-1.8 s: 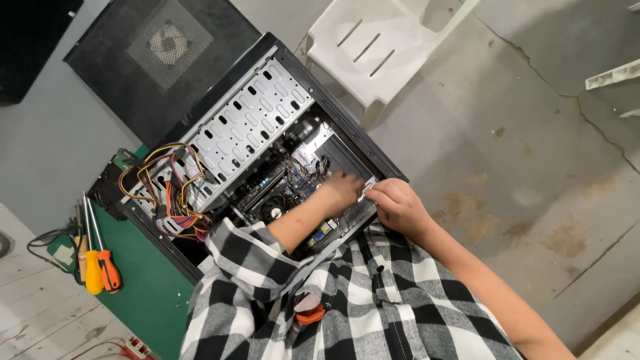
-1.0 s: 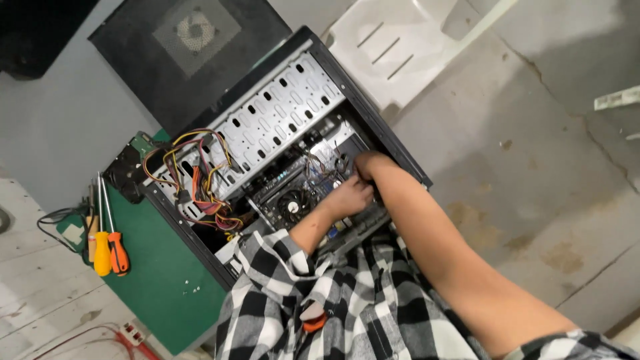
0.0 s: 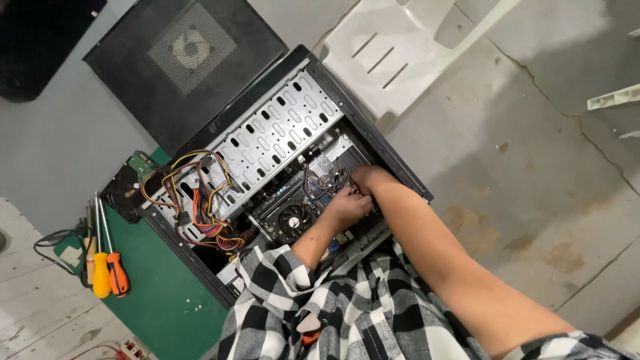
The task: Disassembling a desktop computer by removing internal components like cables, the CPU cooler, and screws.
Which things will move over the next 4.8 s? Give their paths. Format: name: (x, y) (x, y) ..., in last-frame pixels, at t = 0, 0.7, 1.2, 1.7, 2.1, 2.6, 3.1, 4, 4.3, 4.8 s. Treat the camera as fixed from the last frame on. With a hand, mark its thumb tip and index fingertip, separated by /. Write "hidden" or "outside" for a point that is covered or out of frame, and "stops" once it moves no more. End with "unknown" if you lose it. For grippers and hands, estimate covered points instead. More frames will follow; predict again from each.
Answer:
small black cable tie: hidden hidden hidden (185, 277) (167, 275) (158, 302) (150, 276) (138, 236) stops
left hand: (367, 204)/(368, 206) (356, 221)/(364, 226) (250, 233)/(253, 225) (186, 277)/(187, 270) (168, 277)/(167, 270) (169, 299)/(135, 302) (150, 261)/(133, 255) (218, 257)/(217, 245) stops
right hand: (367, 198)/(362, 192) (360, 188)/(358, 182) (300, 174)/(283, 169) (350, 163)/(357, 129) (309, 214)/(293, 197) (316, 205)/(312, 192) (327, 202)/(326, 203) (312, 213)/(311, 195) (310, 220)/(313, 208) (291, 252)/(291, 246)

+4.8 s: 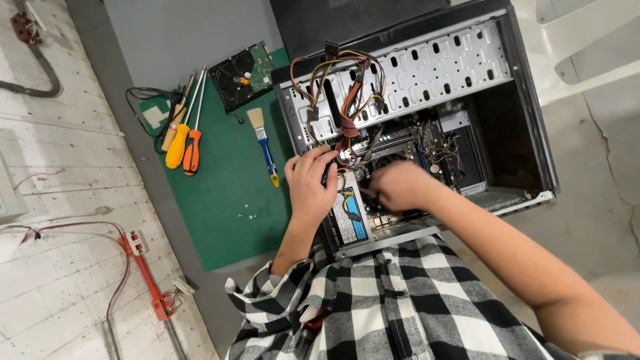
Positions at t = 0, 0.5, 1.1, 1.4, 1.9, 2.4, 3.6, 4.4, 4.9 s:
CPU cooler (fan and heatsink): (385, 170) (385, 170) (385, 170) (385, 170) (385, 170) (385, 170) (394, 175) (492, 174) (373, 207)
bundle of multicolored power cables: (349, 108) (351, 106) (359, 92) (354, 90) (347, 90) (348, 90) (347, 88) (361, 104) (361, 104)
left hand: (334, 163)/(337, 155) (351, 175)/(349, 160) (407, 137)/(417, 99) (391, 129)/(406, 102) (386, 128)/(401, 103) (387, 127)/(401, 104) (386, 128)/(401, 104) (428, 179)/(417, 122) (395, 244)/(331, 176)
right hand: (382, 196)/(380, 192) (390, 169)/(384, 176) (430, 66)/(414, 67) (382, 192)/(376, 187) (366, 176)/(362, 176) (363, 178)/(361, 175) (397, 206)/(384, 173) (524, 198)/(519, 134) (410, 237)/(400, 166)

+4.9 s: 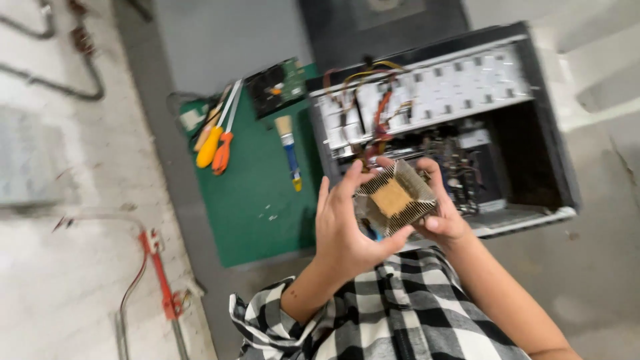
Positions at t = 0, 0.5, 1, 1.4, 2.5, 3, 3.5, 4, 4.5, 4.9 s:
CPU cooler (fan and heatsink): (394, 198) (242, 170) (247, 140) stops
left hand: (414, 233)/(357, 163) (259, 177)/(221, 162) (263, 147)/(231, 137) (246, 162)/(216, 152) (373, 192)/(370, 181) (408, 139)/(403, 150) (405, 134)/(382, 144) (404, 140)/(383, 149) (414, 159)/(384, 155) (422, 187)/(395, 161)
right hand: (428, 228)/(421, 162) (461, 199)/(466, 186) (446, 213)/(440, 199) (418, 198)/(412, 187) (438, 152)/(440, 142) (438, 153)/(441, 151) (431, 158)/(437, 156) (436, 152)/(441, 146) (476, 152)/(471, 134) (465, 166)/(464, 144)

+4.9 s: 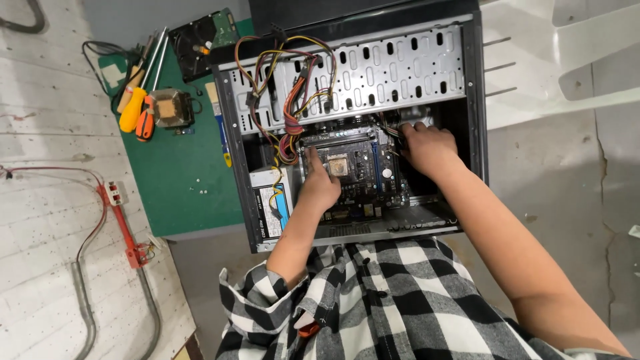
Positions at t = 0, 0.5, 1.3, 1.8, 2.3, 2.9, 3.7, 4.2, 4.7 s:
RAM stick: (337, 137) (337, 137) (340, 139) (351, 146) (175, 215) (190, 209) (199, 181) (197, 172) (183, 163)
left hand: (333, 182)/(313, 149) (331, 184)/(317, 149) (325, 157)/(316, 145) (334, 154)/(336, 158) (184, 227)/(183, 231) (189, 222)/(188, 223) (194, 197)/(191, 199) (201, 186)/(199, 187) (182, 173)/(187, 176)
right hand: (404, 154)/(408, 130) (405, 154)/(408, 131) (412, 147)/(414, 128) (386, 169)/(385, 166) (392, 163)/(391, 164) (393, 172)/(395, 158) (393, 175)/(391, 164) (396, 167)/(392, 161) (415, 175)/(400, 169)

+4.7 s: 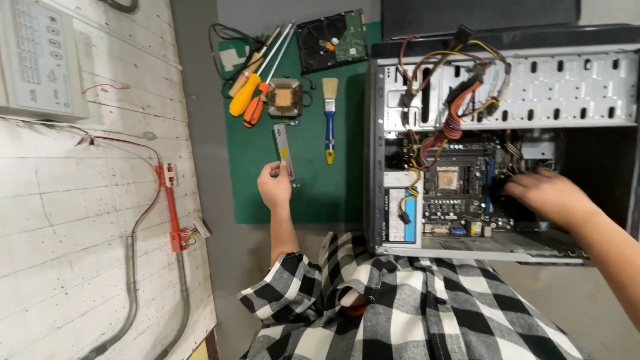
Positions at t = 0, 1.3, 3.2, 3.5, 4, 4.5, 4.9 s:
RAM stick: (284, 152) (263, 147) stops
silver coin cell battery: hidden (359, 202) (284, 139) stops
left hand: (282, 162)/(283, 166) (295, 163)/(295, 155) (438, 172)/(429, 156) (501, 188)/(518, 171) (510, 163)/(518, 162) (527, 179)/(566, 157) (407, 210)/(393, 190)
right hand: (526, 197)/(509, 189) (361, 201)/(363, 204) unknown

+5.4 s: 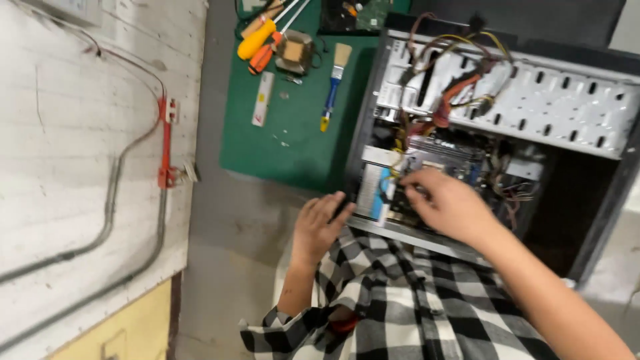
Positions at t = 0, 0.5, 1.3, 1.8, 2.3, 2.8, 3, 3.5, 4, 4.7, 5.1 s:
yellow-handled screwdriver: (256, 39) (250, 38) (243, 64) (351, 289) (354, 308) (353, 307) (352, 308) (355, 320) (362, 323) (355, 315) (369, 329)
left hand: (347, 221)/(352, 205) (254, 66)/(247, 51) (241, 78)/(235, 73) (335, 290)/(345, 276) (372, 230)/(384, 226) (371, 228)/(383, 226) (372, 228)/(383, 226) (371, 227)/(382, 227) (376, 246)/(388, 254) (360, 227)/(373, 215) (368, 247)/(378, 234)
right hand: (409, 194)/(405, 183) (366, 210)/(372, 191) (350, 267)/(352, 256) (349, 288)/(356, 270) (356, 304)/(367, 282) (358, 303)/(363, 281) (356, 303)/(362, 281) (363, 319)/(349, 290) (351, 323)/(373, 311) (358, 320)/(353, 299) (365, 338)/(374, 316)

